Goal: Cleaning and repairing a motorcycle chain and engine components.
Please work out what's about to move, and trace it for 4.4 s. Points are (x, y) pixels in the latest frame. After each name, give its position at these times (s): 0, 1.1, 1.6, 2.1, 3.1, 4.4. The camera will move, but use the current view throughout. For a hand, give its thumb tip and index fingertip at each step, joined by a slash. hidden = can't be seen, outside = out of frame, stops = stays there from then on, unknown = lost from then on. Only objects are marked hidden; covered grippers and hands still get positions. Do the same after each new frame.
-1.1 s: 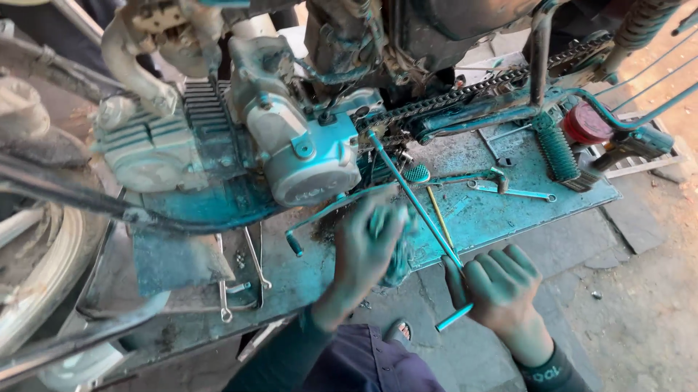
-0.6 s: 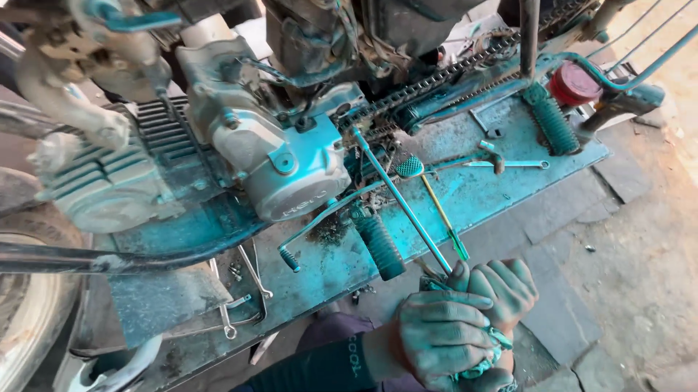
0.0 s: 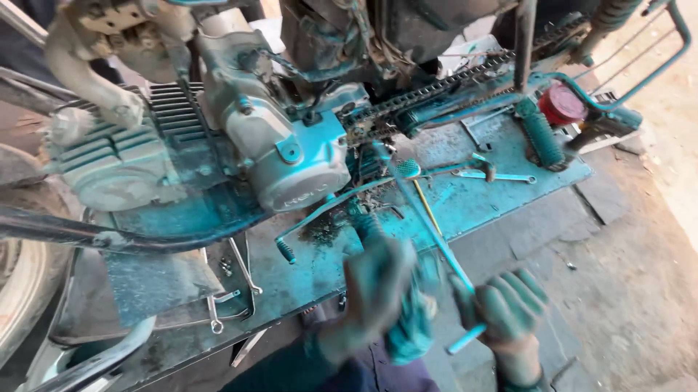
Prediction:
T-handle socket wrench: (430, 231) (431, 202) (445, 260) (460, 326) (253, 249) (253, 249)
dirty cloth rag: (412, 316) (499, 336) (516, 350) outside (254, 322) (263, 380)
left hand: (407, 255)/(411, 261) (532, 350)/(499, 338) (531, 338)/(512, 333) outside/(265, 391) outside/(255, 363) (255, 355)/(251, 361)
right hand: (457, 277)/(481, 299) (405, 388)/(427, 375) unknown

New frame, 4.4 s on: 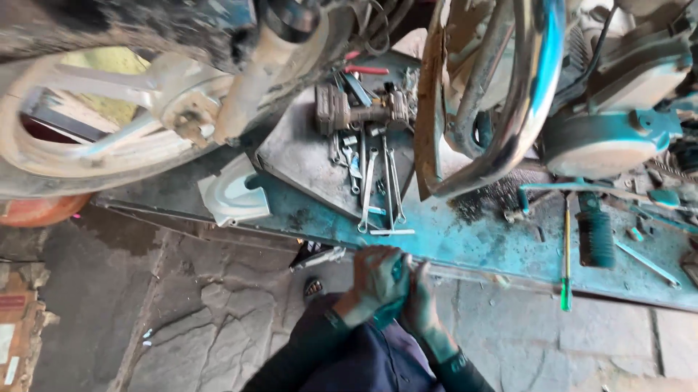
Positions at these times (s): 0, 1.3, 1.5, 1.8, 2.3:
dirty cloth rag: (393, 289) (525, 327) (561, 333) (558, 319) (529, 318)
left hand: (412, 261)/(402, 265) (509, 315)/(504, 306) (519, 319)/(526, 317) (558, 353)/(543, 327) (521, 288)/(518, 293)
right hand: (427, 265)/(388, 261) (575, 338)/(577, 318) (603, 364)/(604, 341) (588, 305)/(562, 303) (531, 335)/(540, 299)

